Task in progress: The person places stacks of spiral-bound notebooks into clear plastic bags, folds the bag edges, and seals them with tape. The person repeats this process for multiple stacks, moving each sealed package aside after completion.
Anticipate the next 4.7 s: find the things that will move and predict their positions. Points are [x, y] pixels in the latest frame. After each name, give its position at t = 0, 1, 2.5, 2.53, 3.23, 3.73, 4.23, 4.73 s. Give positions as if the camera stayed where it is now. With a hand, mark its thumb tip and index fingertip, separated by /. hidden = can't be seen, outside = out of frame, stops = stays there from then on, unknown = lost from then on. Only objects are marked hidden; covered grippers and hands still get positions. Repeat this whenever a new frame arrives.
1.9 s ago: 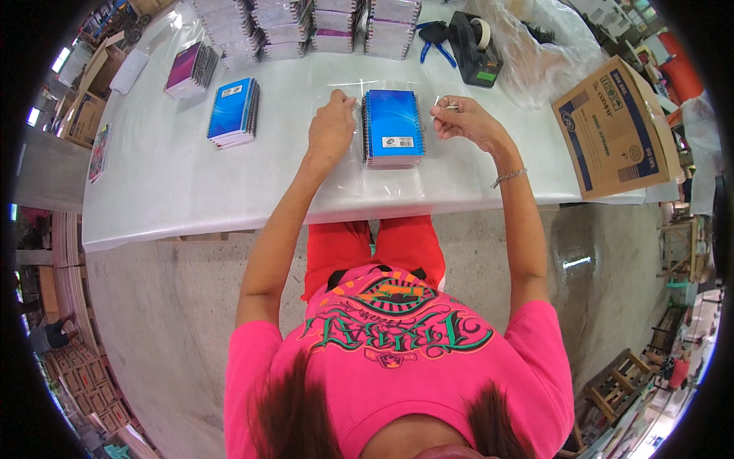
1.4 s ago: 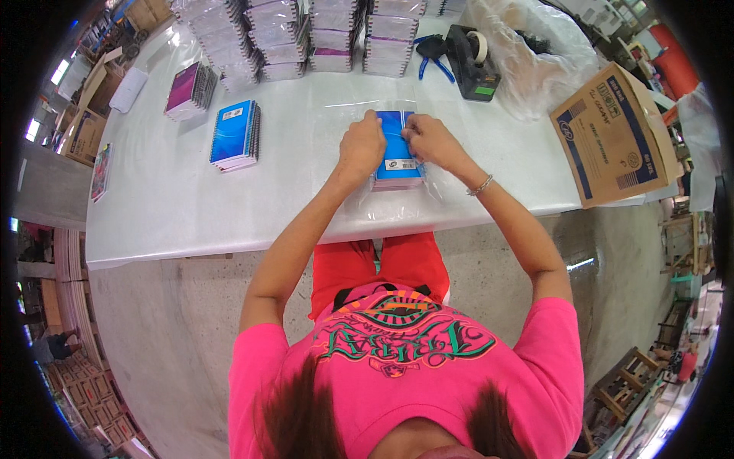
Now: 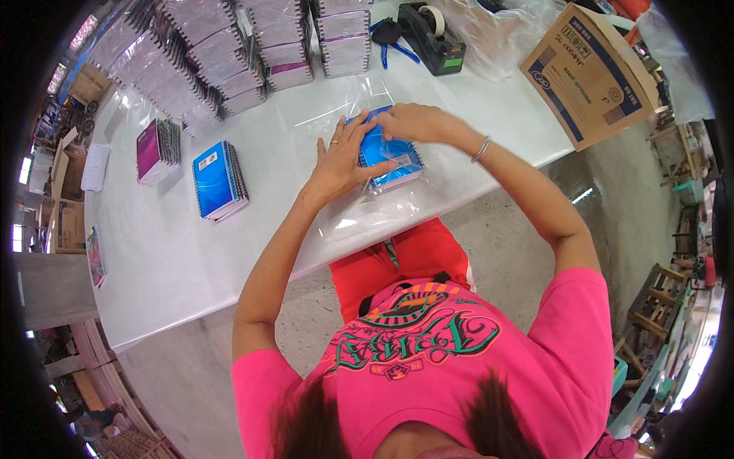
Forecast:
left hand: [394, 172]/[373, 122] [382, 155]/[369, 133] [381, 152]/[362, 126] [381, 151]/[362, 125] [381, 135]/[348, 124] [377, 169]/[349, 112] [379, 175]/[331, 144] [374, 158]/[363, 145]
right hand: [385, 131]/[388, 130] [454, 39]/[463, 39] [372, 143]/[384, 138] [371, 143]/[384, 138] [393, 123]/[403, 106] [393, 165]/[402, 101] [424, 145]/[438, 106] [392, 155]/[387, 132]

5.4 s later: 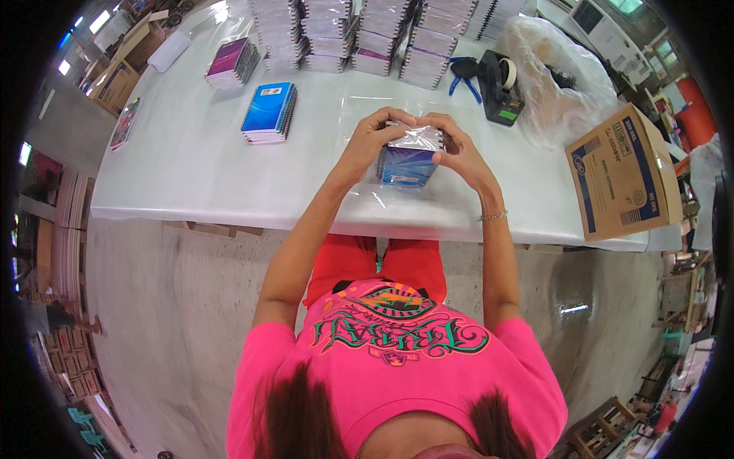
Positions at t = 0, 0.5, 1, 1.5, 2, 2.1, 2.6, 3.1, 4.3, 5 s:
blue-covered spiral notebook stack: [409, 154] [413, 153] [417, 152] [418, 150] [414, 148] [412, 148] [417, 151] [432, 126] [391, 160] [392, 157]
clear plastic wrapper: [409, 149] [414, 149] [417, 148] [418, 145] [414, 141] [412, 142] [417, 145] [431, 124] [392, 150] [393, 151]
left hand: [406, 131]/[413, 123] [408, 156]/[417, 144] [410, 156]/[415, 147] [412, 159]/[411, 156] [406, 159]/[411, 158] [407, 159]/[412, 154] [400, 165]/[421, 129] [422, 131]/[411, 72] [384, 133]/[377, 125] [384, 162]/[379, 138]
right hand: [427, 150]/[422, 123] [499, 107]/[501, 101] [518, 92]/[517, 98] [521, 137]/[519, 141] [425, 149]/[425, 163] [422, 148]/[424, 162] [422, 160]/[425, 176] [398, 182]/[402, 162] [430, 138]/[435, 132] [401, 182]/[416, 143]

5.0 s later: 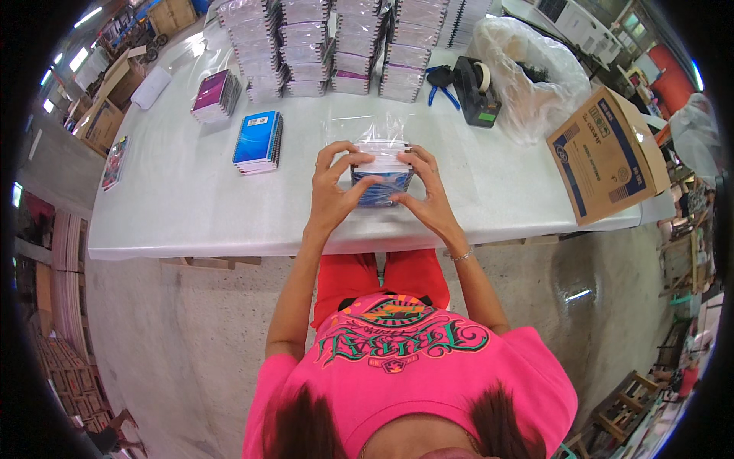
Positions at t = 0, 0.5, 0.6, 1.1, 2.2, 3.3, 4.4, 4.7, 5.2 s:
blue-covered spiral notebook stack: [381, 173] [381, 172] [379, 172] [380, 174] [384, 171] [379, 169] [380, 170] [327, 132] [192, 60]
clear plastic wrapper: [381, 168] [380, 166] [379, 166] [380, 168] [385, 166] [377, 163] [376, 167] [322, 132] [192, 60]
left hand: [374, 180]/[366, 157] [369, 151]/[363, 129] [370, 147]/[363, 126] [374, 154]/[376, 148] [375, 177]/[373, 171] [375, 180]/[380, 177] [389, 182]/[389, 143] [339, 156]/[339, 101] [193, 87]/[184, 59]
right hand: [392, 197]/[402, 157] [392, 156]/[391, 143] [394, 149]/[391, 134] [389, 181]/[383, 150] [491, 92]/[493, 96] [392, 164]/[396, 176] [398, 196]/[416, 204] [444, 192]/[452, 202] [466, 185]/[471, 197]

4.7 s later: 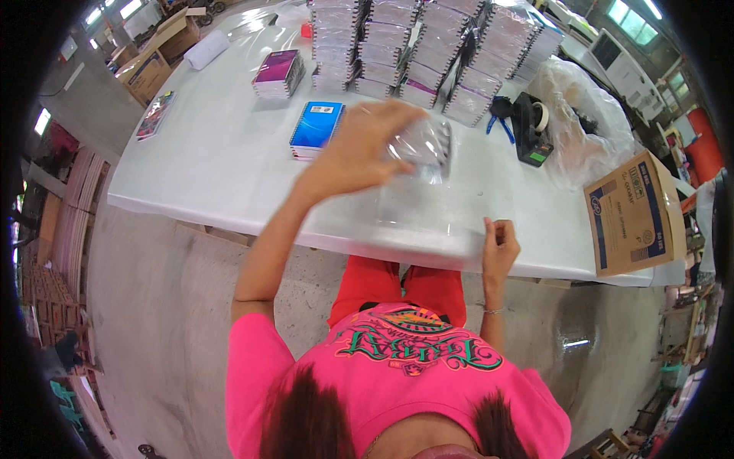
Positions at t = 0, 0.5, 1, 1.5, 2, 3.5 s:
blue-covered spiral notebook stack: [415, 143] [269, 31] [285, 88] [259, 118] [253, 127] [253, 127]
clear plastic wrapper: [415, 143] [269, 31] [285, 88] [259, 118] [253, 127] [253, 127]
blue-covered spiral notebook stack: [317, 129] [317, 129] [317, 129] [325, 131] [319, 158] [457, 185]
left hand: [410, 167]/[422, 114] [261, 59]/[259, 28] [295, 114]/[263, 106] [289, 122]/[255, 130] [315, 157]/[314, 153] [449, 211]/[427, 163]
right hand: [487, 220]/[492, 230] [508, 217]/[510, 229] [349, 137]/[355, 135] [320, 129]/[334, 125] [331, 163]/[338, 144] [453, 216]/[461, 174]

